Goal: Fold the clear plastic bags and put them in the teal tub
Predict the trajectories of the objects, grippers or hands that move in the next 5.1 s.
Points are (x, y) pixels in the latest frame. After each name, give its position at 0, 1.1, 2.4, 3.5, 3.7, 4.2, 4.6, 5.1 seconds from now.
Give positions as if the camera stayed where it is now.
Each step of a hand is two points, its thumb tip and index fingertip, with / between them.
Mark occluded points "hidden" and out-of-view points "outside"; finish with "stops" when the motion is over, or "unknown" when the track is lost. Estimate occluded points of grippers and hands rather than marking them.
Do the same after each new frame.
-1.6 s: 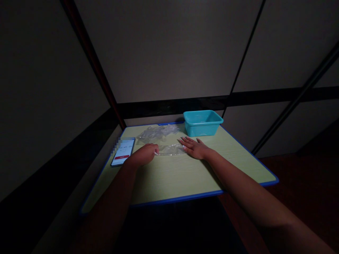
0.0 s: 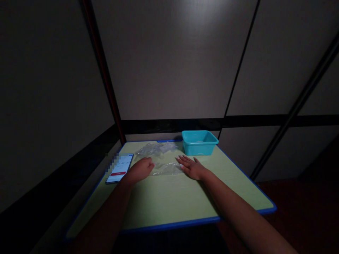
clear plastic bag: (167, 169) (171, 169) (170, 170) (172, 169) (174, 170) (175, 168) stops
left hand: (153, 165)/(152, 169) (178, 179)/(177, 165) (179, 177)/(172, 165) (173, 170)/(174, 161) (171, 171)/(172, 162) (170, 171)/(167, 160) (171, 171)/(169, 160) (175, 178)/(179, 169)
right hand: (180, 166)/(177, 158) (180, 167)/(177, 158) (181, 167)/(178, 157) (181, 167)/(178, 157) (181, 167)/(178, 157) (185, 165)/(182, 156) (190, 156)/(188, 160) (188, 158)/(188, 162)

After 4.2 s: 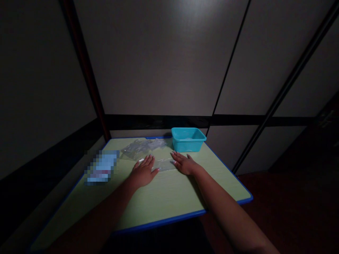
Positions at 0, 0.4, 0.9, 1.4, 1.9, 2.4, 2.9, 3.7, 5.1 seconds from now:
left hand: (159, 168)/(155, 158) (159, 169)/(158, 157) (163, 175)/(168, 166) (159, 171)/(162, 161) (159, 171)/(162, 159) (151, 156)/(152, 150) (148, 156)/(153, 156) (146, 159)/(145, 162) (122, 141)/(145, 141)
right hand: (174, 162)/(171, 153) (179, 153)/(177, 156) (177, 155)/(176, 159) (177, 156)/(174, 157) (176, 158)/(173, 155) (176, 157)/(174, 155) (177, 155)/(175, 156) (176, 155)/(175, 157) (199, 138)/(181, 142)

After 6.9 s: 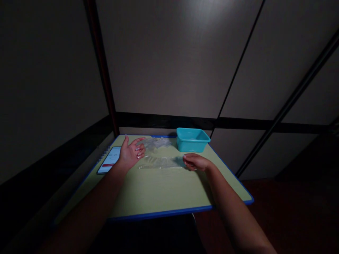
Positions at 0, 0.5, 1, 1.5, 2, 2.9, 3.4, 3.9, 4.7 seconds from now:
left hand: (128, 136)/(143, 139) (148, 145)/(154, 146) (160, 163)/(163, 155) (158, 164)/(159, 156) (156, 164)/(153, 155) (159, 164)/(160, 157) (159, 165)/(160, 157) (163, 165)/(162, 155) (175, 171)/(173, 160)
right hand: (184, 156)/(186, 162) (184, 151)/(189, 158) (163, 170)/(163, 155) (166, 172)/(169, 158) (175, 170)/(181, 157) (170, 172)/(171, 159) (178, 165)/(179, 154) unknown

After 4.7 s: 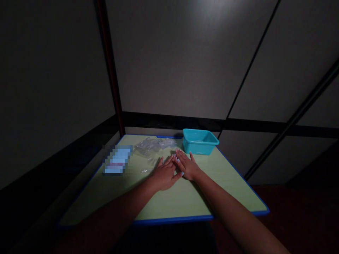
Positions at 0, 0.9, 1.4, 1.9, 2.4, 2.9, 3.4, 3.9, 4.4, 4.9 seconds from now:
clear plastic bag: (167, 167) (165, 167) (165, 166) (167, 165) (174, 164) (174, 164) (173, 165) (174, 165) (176, 167) (179, 166)
left hand: (182, 173)/(179, 161) (180, 168)/(175, 155) unknown
right hand: (177, 161)/(175, 152) (173, 165)/(171, 156) (173, 166)/(171, 156) (172, 166)/(171, 156) (192, 155)/(193, 157) (187, 161)/(191, 159) (186, 162)/(190, 164) (190, 165)/(193, 168) (196, 167)/(198, 169) (196, 160)/(198, 164)

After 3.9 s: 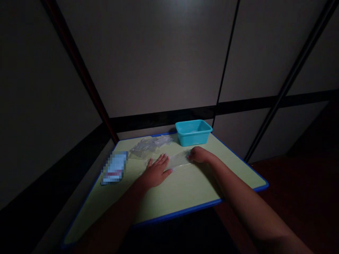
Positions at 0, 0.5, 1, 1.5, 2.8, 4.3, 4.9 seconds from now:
right hand: (188, 158)/(192, 160) (194, 158)/(197, 160) (193, 152)/(196, 155) (190, 152)/(194, 154) (189, 141)/(183, 146) unknown

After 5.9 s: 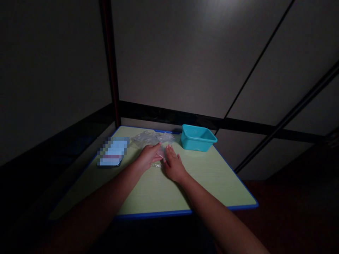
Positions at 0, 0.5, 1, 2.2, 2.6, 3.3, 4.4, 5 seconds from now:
clear plastic bag: (162, 157) (162, 158) (162, 160) (164, 164) (163, 163) (166, 161) stops
left hand: (162, 142)/(162, 148) (164, 149)/(160, 153) (159, 154)/(156, 160) (167, 160)/(164, 153) (161, 156)/(161, 146) (164, 162)/(161, 150) stops
right hand: (164, 163)/(165, 146) (163, 167)/(169, 150) (158, 169)/(167, 152) (159, 172)/(165, 153) (160, 170)/(166, 153) (173, 148)/(172, 154) (170, 152)/(170, 155) (168, 153)/(171, 158)

